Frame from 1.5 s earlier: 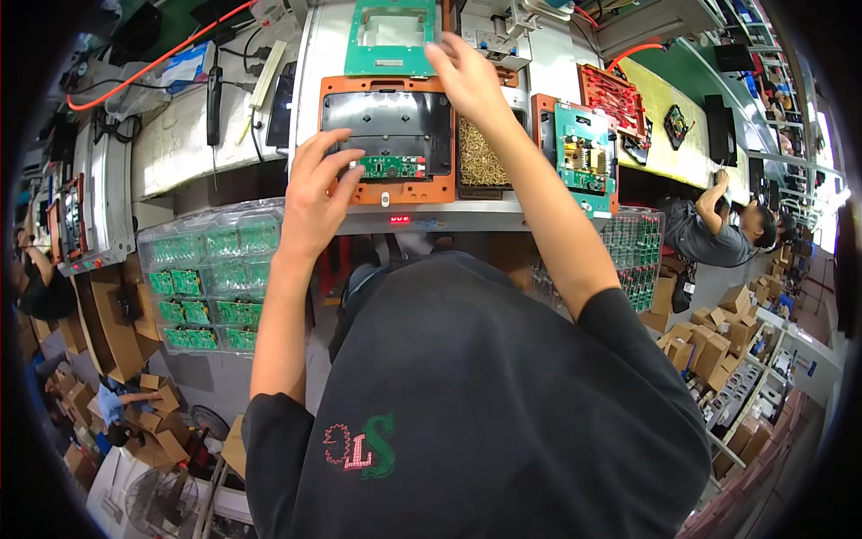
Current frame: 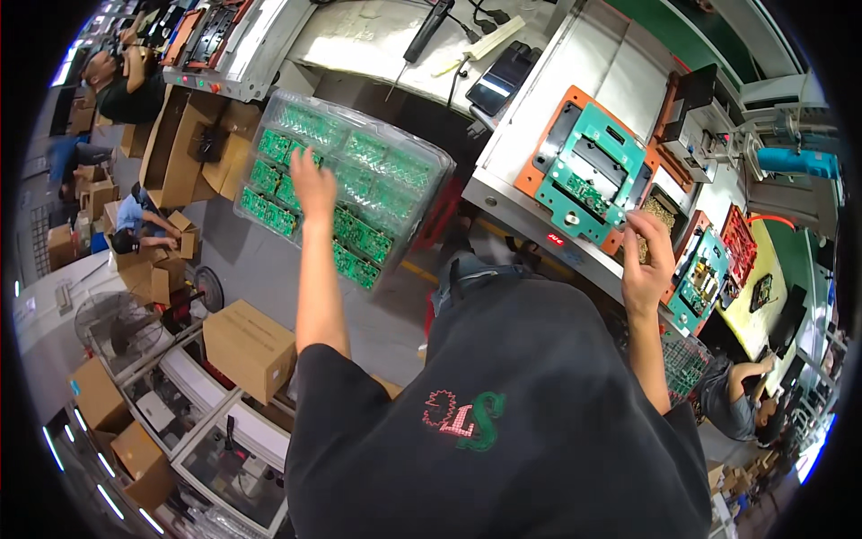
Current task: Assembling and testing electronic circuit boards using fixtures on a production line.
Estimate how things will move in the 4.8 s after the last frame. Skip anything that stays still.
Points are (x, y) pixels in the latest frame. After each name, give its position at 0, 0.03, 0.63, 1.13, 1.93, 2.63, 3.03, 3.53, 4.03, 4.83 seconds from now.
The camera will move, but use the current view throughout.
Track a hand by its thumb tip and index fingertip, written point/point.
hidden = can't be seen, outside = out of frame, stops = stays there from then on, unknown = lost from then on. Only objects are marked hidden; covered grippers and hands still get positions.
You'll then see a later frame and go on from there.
yellow power circuit board: (304, 162) (305, 158) (369, 118) (619, 172) (691, 138) stops
green hinged fixture lid: (699, 279) (699, 279) (699, 279) (699, 279) (699, 279) (699, 279) (696, 278) (759, 246) (743, 218) (743, 218)
short red connector wire: hidden hidden hidden hidden hidden hidden hidden hidden (726, 233) (738, 282)
left hand: (338, 162)/(328, 142) (318, 167)/(304, 147) (329, 132)/(343, 125) (575, 174)/(593, 154) (543, 165)/(559, 138) (457, 181)/(454, 142) (451, 173)/(437, 139) (529, 185)/(534, 155) (477, 224)/(478, 207) (487, 205)/(490, 191)
right hand: (626, 229)/(629, 213) (622, 229)/(622, 213) (540, 217)/(549, 183) (608, 205)/(625, 183) (631, 213)/(651, 190) (671, 312)/(663, 331) (664, 315)/(677, 317) (784, 251)/(792, 246) (723, 234)/(726, 232) (741, 287)/(739, 282)

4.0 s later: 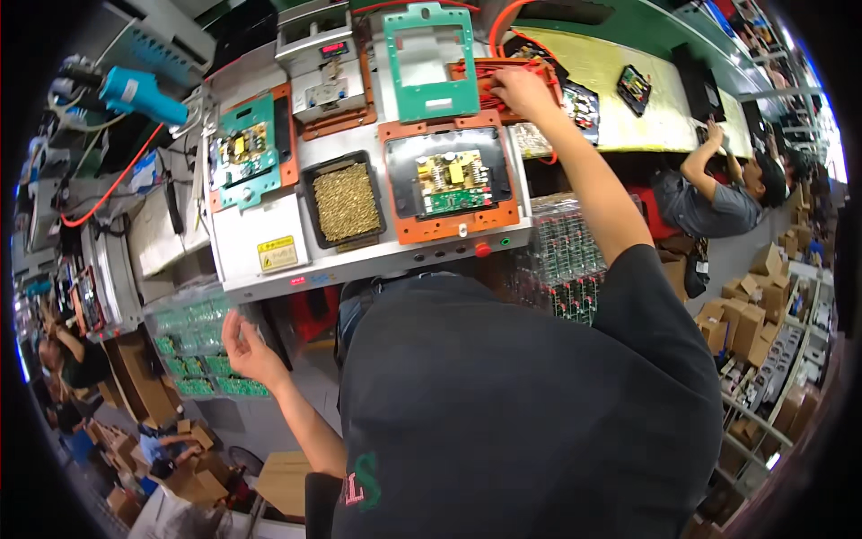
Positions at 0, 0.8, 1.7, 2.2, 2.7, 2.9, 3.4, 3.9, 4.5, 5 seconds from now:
black housing with circuit boards: (448, 172) (448, 172) (448, 172) (448, 172) (448, 172) (448, 172) (445, 176) (550, 103) (620, 98) (617, 104)
short red connector wire: (496, 84) (510, 119) (484, 146) (486, 146) (483, 150) (481, 152) (481, 152) (585, 104) hidden hidden
left hand: (244, 324)/(235, 313) (242, 305)/(237, 295) (240, 314)/(236, 303) (235, 303)/(232, 293) (233, 298)/(230, 287) (233, 296)/(229, 285) (222, 283)/(216, 271) (220, 292)/(214, 282) (224, 307)/(221, 295) (198, 305)/(194, 295)
right hand: (491, 89)/(496, 83) (515, 120)/(514, 117) (486, 142)/(499, 147) (485, 142)/(503, 148) (485, 147)/(500, 151) (483, 149)/(495, 152) (479, 143)/(491, 151) (599, 107)/(599, 126) (645, 110)/(642, 104) (630, 116)/(627, 115)

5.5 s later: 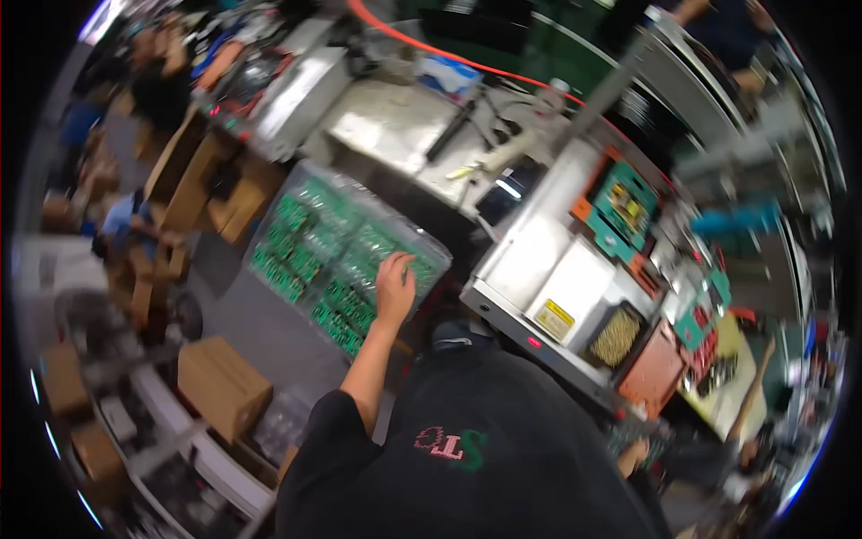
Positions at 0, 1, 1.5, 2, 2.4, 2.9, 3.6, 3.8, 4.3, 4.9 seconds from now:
black plastic housing: hidden (253, 84) (252, 82) (248, 84) (252, 80) (232, 35) (662, 377) (662, 376) (658, 367) (659, 368)
left hand: (409, 268)/(411, 256) (243, 108)/(240, 107) (285, 62)/(280, 57) (268, 82)/(257, 77) (265, 89)/(257, 86) (238, 49)/(232, 43) (639, 387)/(651, 388) (635, 384)/(641, 381) (635, 370)/(644, 366) (637, 420)/(653, 417)
right hand: (640, 436)/(640, 430) (562, 379)/(558, 380) (554, 378)/(550, 381) (546, 388)/(542, 391) (532, 402)/(527, 406) (506, 423)/(509, 422) (547, 413)/(546, 409) (573, 430)/(573, 425) (650, 428)/(652, 428) (659, 418)/(655, 411)

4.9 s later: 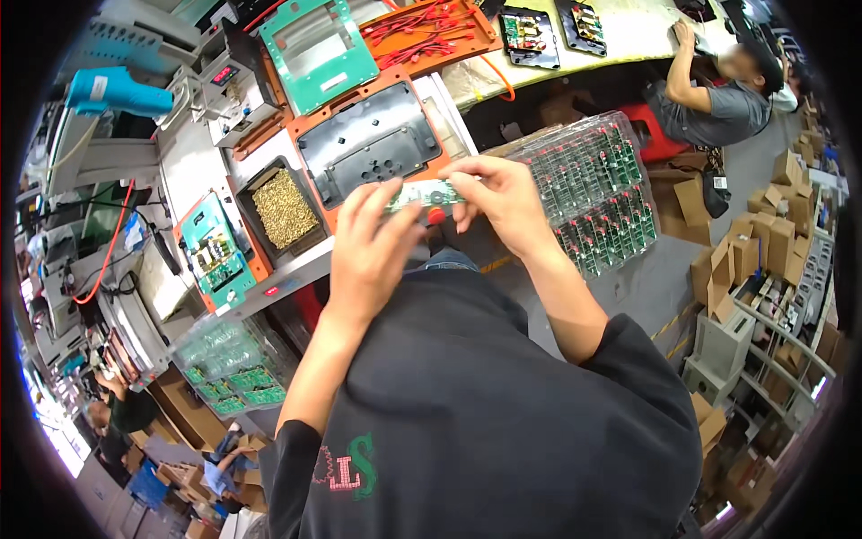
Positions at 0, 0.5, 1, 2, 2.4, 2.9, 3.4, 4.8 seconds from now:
green hinged fixture lid: (318, 49) (318, 49) (318, 49) (322, 77) (367, 153) stops
narrow green circuit board: (426, 194) (372, 155) (378, 173) stops
left hand: (408, 227)/(407, 203) (350, 174)/(348, 166) (359, 195)/(357, 181) (260, 149)/(320, 158) (378, 215)/(362, 207) (391, 217)/(392, 196) (248, 360)/(238, 361) (229, 398)/(230, 384)
right hand: (456, 173)/(445, 171) (396, 153)/(392, 136) (409, 171)/(399, 153) (378, 38)/(354, 39) (416, 195)/(402, 161) (427, 179)/(412, 152) (334, 257)/(323, 255) (227, 332)/(217, 330)

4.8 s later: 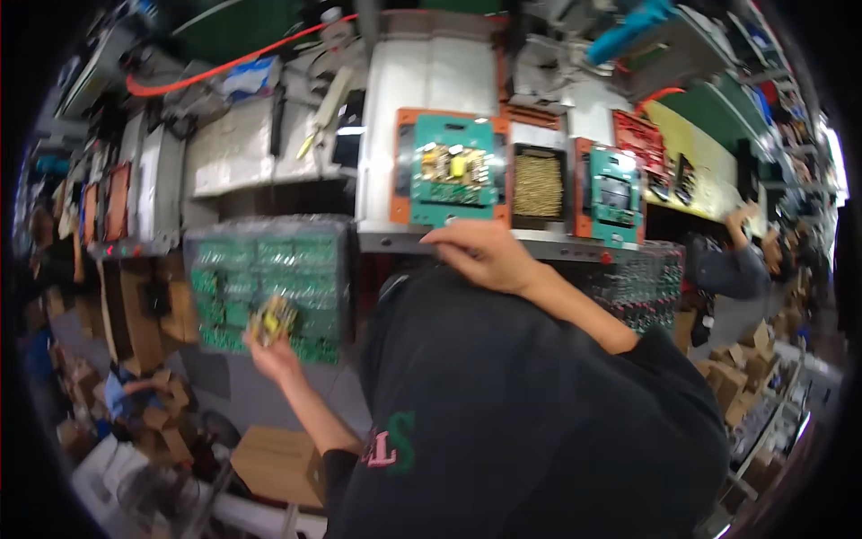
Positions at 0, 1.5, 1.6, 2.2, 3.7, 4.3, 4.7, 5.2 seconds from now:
narrow green circuit board: (454, 194) (454, 194) (454, 194) (454, 194) hidden (457, 263) (563, 247) (576, 240)
yellow power circuit board: (454, 164) (454, 164) (454, 164) (454, 164) (391, 208) (445, 216) (552, 207) (570, 202)
black plastic housing: (453, 164) (453, 164) (453, 164) (453, 164) (380, 190) (451, 205) (551, 197) (555, 191)
yellow power circuit board: (273, 321) (620, 190) (630, 122) stops
short red connector wire: hidden hidden hidden hidden hidden (626, 130) (680, 142) (612, 196)
left hand: (248, 330)/(255, 314) (593, 197)/(598, 180) (573, 190)/(579, 173) (444, 223)/(439, 207) (394, 244)/(385, 209) (429, 247)/(440, 204) (557, 236)/(527, 183) (568, 232)/(547, 193)
right hand: (443, 251)/(430, 241) (621, 225)/(622, 217) (592, 254)/(592, 257) (548, 259)/(547, 273) (466, 171)/(465, 154) (627, 133)/(630, 133) (695, 161)/(696, 147) (619, 209)/(625, 200)

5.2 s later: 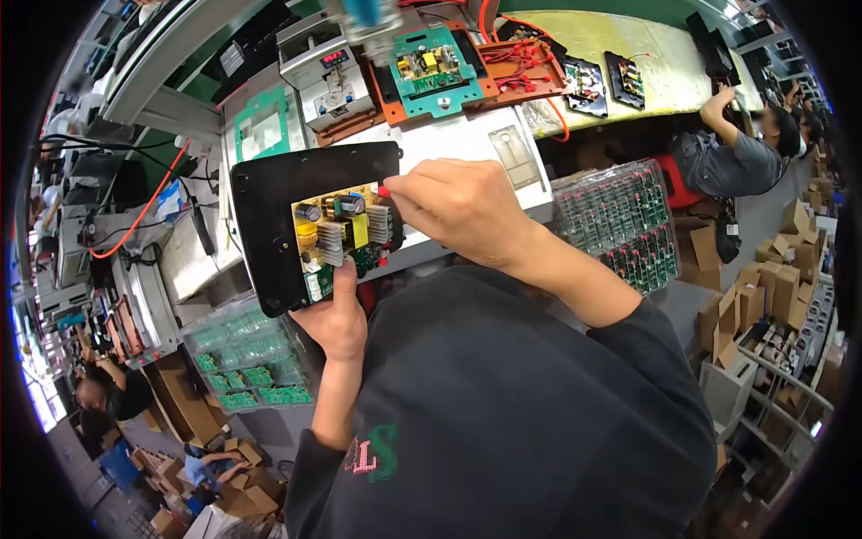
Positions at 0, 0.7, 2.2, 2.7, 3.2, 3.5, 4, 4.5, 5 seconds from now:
narrow green circuit board: (353, 267) (464, 216) hidden hidden hidden hidden hidden hidden hidden
yellow power circuit board: (345, 224) (471, 185) (629, 79) stops
black plastic housing: (321, 224) (468, 180) (626, 81) stops
short red connector wire: (385, 190) (544, 198) (642, 57) (642, 57) (642, 57) (642, 57) (642, 57) (642, 57) hidden
short red connector wire: hidden hidden hidden (517, 83) (506, 75) (514, 53) (563, 110) (545, 113) (544, 132)
left hand: (347, 260)/(302, 236) (461, 202)/(449, 174) (263, 250)/(257, 246) (252, 249)/(246, 244) (250, 255)/(244, 250) (248, 256)/(242, 250) (249, 255)/(243, 250) (250, 254)/(245, 248) (253, 251)/(251, 244)
right hand: (403, 200)/(401, 186) (545, 192)/(527, 166) (540, 144)/(537, 152) (528, 88)/(532, 78) (506, 78)/(503, 75) (522, 58)/(514, 52) (568, 119)/(560, 101) (533, 116)/(535, 118) (525, 131)/(535, 135)

